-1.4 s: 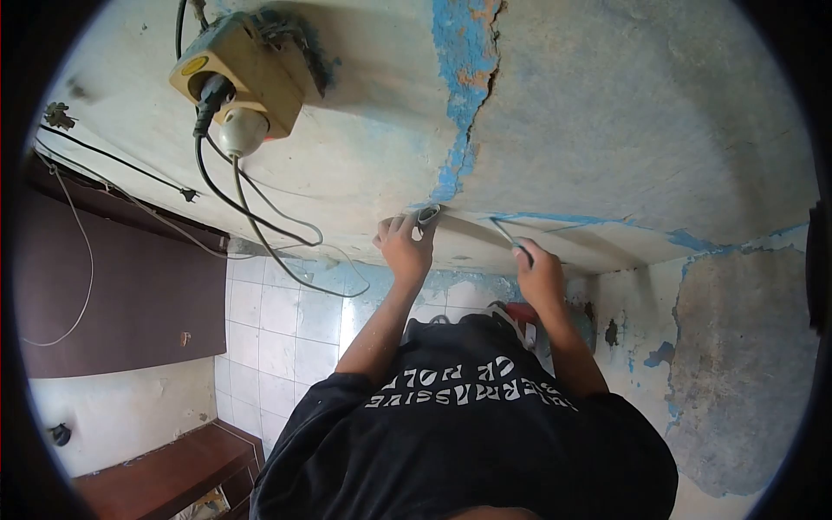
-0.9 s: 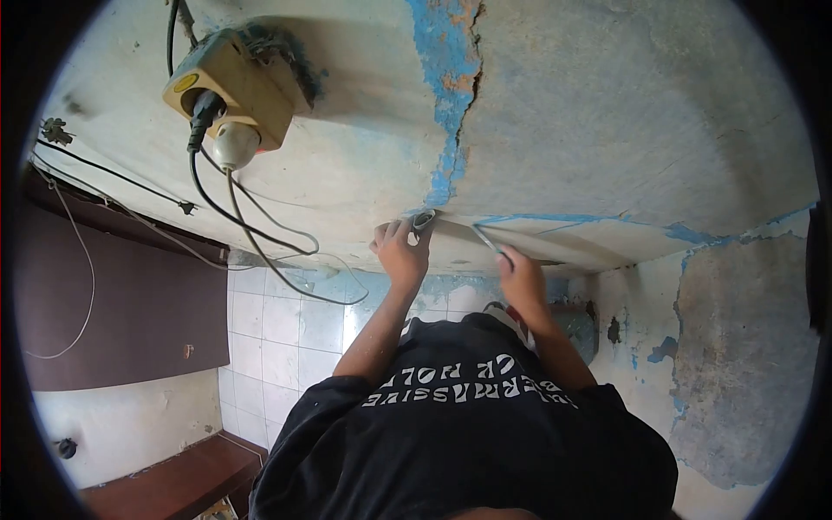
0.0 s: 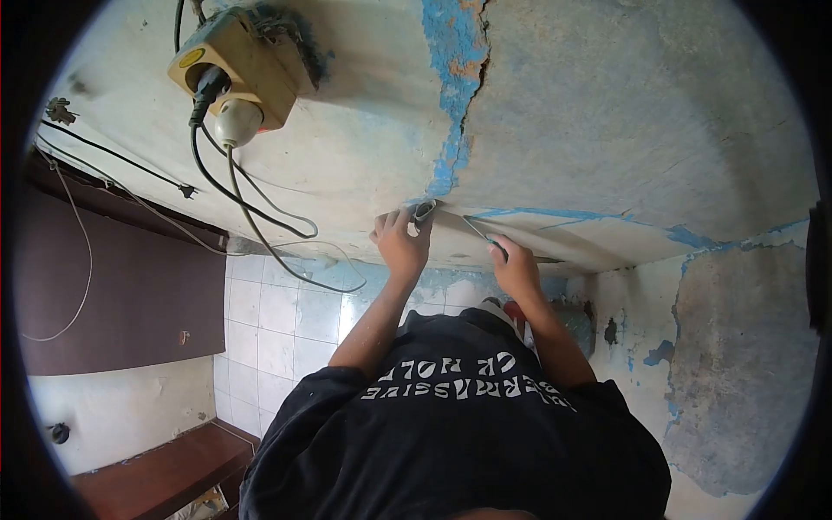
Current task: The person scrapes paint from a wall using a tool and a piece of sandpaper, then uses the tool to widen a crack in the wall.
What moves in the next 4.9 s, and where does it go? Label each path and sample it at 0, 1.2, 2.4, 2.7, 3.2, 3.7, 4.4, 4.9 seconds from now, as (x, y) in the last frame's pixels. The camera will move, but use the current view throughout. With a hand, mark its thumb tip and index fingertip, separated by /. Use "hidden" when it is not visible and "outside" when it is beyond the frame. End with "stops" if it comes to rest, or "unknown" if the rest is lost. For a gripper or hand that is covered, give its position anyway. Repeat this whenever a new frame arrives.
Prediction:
metal scraper with teal and black handle: (486, 238) (483, 238) (515, 232) (515, 233) (486, 235) stops
left hand: (427, 218)/(417, 211) (427, 216)/(415, 210) (409, 219)/(400, 209) stops
right hand: (493, 247)/(494, 236) (485, 244)/(487, 235) (520, 240)/(522, 230) (520, 244)/(522, 233) (495, 244)/(498, 233) (496, 241)/(497, 230) (486, 245)/(489, 235) (485, 248)/(486, 237)

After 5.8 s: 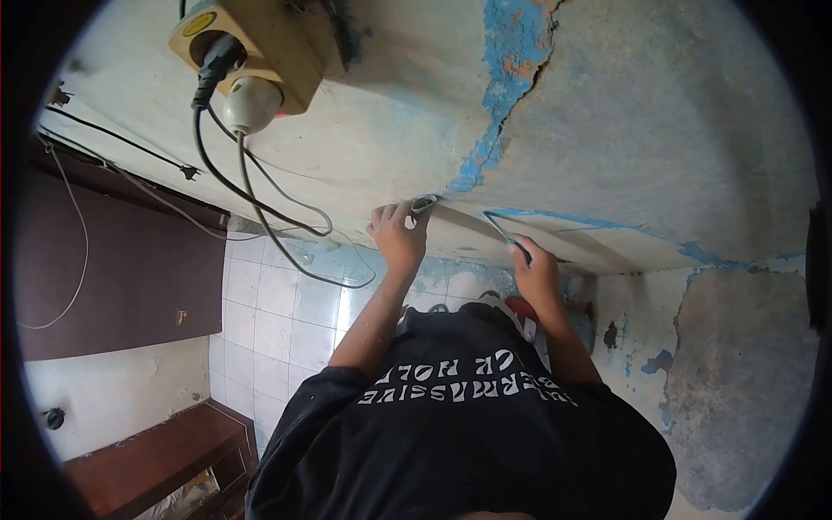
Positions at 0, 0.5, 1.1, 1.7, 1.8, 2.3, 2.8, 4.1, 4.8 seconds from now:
metal scraper with teal and black handle: (508, 238) (484, 234) (500, 237) (496, 239) (521, 239) (553, 239) (555, 244) (530, 240) (502, 232)
right hand: (511, 247)/(513, 234) (496, 242)/(498, 232) (505, 244)/(508, 233) (505, 247)/(507, 236) (525, 249)/(529, 238) (558, 249)/(560, 238) (554, 251)/(556, 240) (530, 245)/(532, 234) (504, 239)/(505, 230)

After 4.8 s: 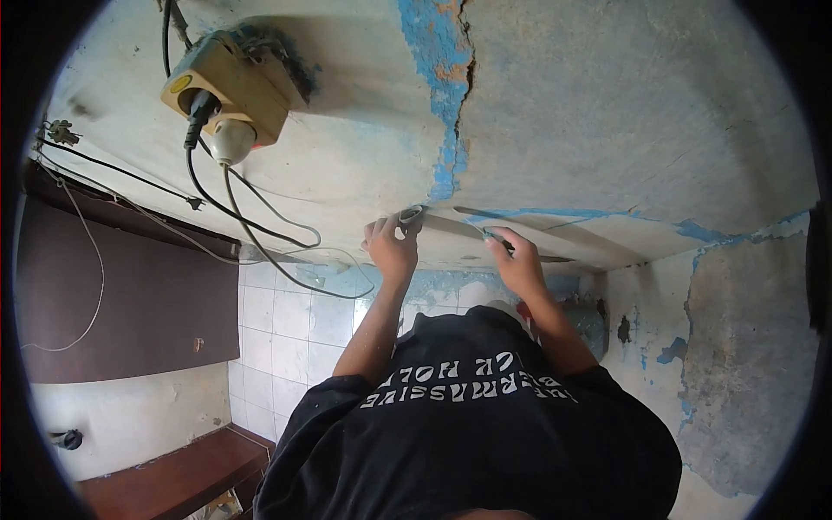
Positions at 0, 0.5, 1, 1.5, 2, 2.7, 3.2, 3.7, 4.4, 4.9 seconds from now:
metal scraper with teal and black handle: (489, 234) (515, 243) (500, 240) (500, 236) (501, 238) (498, 239) (500, 240) (491, 237) (491, 236) (511, 239)
right hand: (491, 240)/(492, 231) (513, 248)/(515, 238) (506, 250)/(509, 241) (499, 244)/(501, 236) (501, 246)/(502, 238) (498, 244)/(501, 235) (499, 249)/(502, 242) (492, 245)/(496, 237) (496, 246)/(500, 236) (509, 245)/(510, 236)

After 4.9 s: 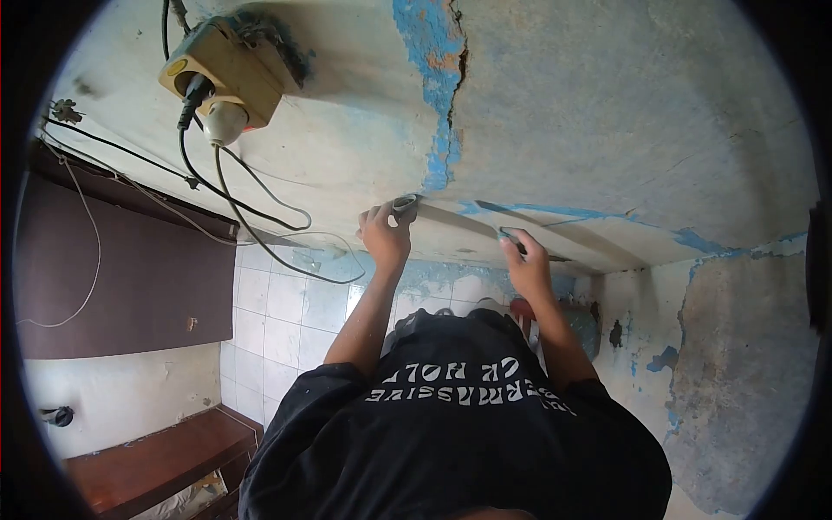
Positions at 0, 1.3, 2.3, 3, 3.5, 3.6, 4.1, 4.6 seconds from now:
metal scraper with teal and black handle: (504, 234) (499, 231) (489, 235) (486, 237) (508, 239) (485, 233) (488, 237) (470, 229)
folded gray sandpaper: (404, 205) (392, 215) (386, 202) stops
left hand: (409, 210)/(399, 204) (399, 219)/(389, 211) (392, 211)/(382, 202) (392, 209)/(383, 200) (392, 208)/(386, 198) (394, 210)/(387, 200) (390, 207)/(381, 197) (390, 211)/(380, 199)
right hand: (502, 239)/(504, 230) (498, 238)/(500, 229) (488, 242)/(492, 235) (487, 245)/(493, 237) (504, 245)/(507, 237) (492, 243)/(495, 234) (487, 243)/(492, 234) (473, 236)/(477, 227)

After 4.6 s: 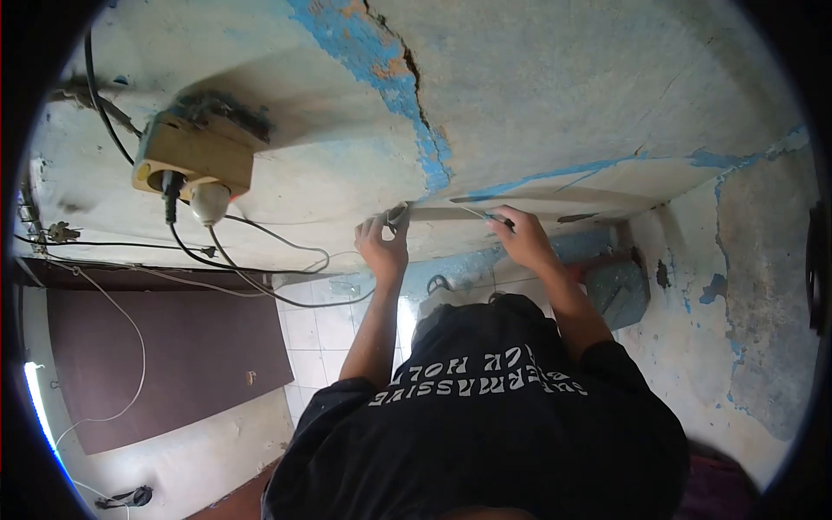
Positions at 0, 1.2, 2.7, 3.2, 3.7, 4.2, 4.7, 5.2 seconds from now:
metal scraper with teal and black handle: (486, 216) (502, 220) (511, 219) (494, 217) (480, 217) (502, 217) (508, 217) (497, 219)
right hand: (491, 222)/(493, 212) (505, 227)/(508, 218) (512, 226)/(513, 219) (497, 226)/(498, 218) (491, 228)/(493, 218) (505, 224)/(506, 216) (511, 225)/(513, 216) (501, 227)/(505, 220)

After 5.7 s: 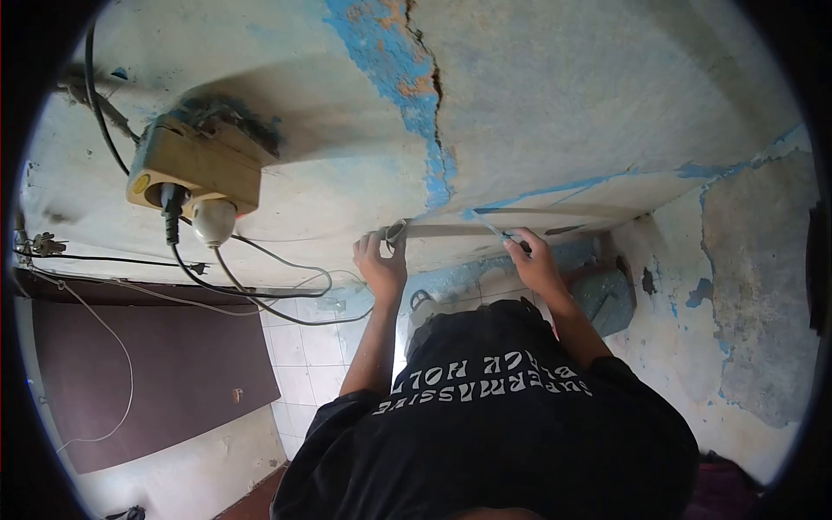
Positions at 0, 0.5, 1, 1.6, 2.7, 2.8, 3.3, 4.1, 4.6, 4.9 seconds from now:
metal scraper with teal and black handle: (499, 234) (508, 234) (491, 235) (493, 235) (496, 237) (495, 234) (550, 251) (602, 233) (614, 224) (616, 218)
folded gray sandpaper: (395, 230) (396, 230) (395, 231) (395, 232) (393, 230) (394, 231) (440, 249) (496, 221) (533, 215) (527, 207)
left hand: (401, 237)/(389, 231) (400, 237)/(389, 231) (402, 236)/(389, 231) (399, 235)/(388, 232) (401, 235)/(389, 230) (400, 235)/(387, 228) (446, 252)/(432, 243) (499, 218)/(491, 222) (539, 216)/(524, 219) (533, 206)/(522, 209)
right hand: (505, 243)/(508, 236) (508, 242)/(510, 235) (494, 242)/(496, 233) (496, 243)/(498, 234) (500, 245)/(503, 237) (496, 241)/(499, 233) (547, 259)/(551, 258) (610, 239)/(606, 237) (624, 234)/(618, 230) (631, 233)/(624, 223)

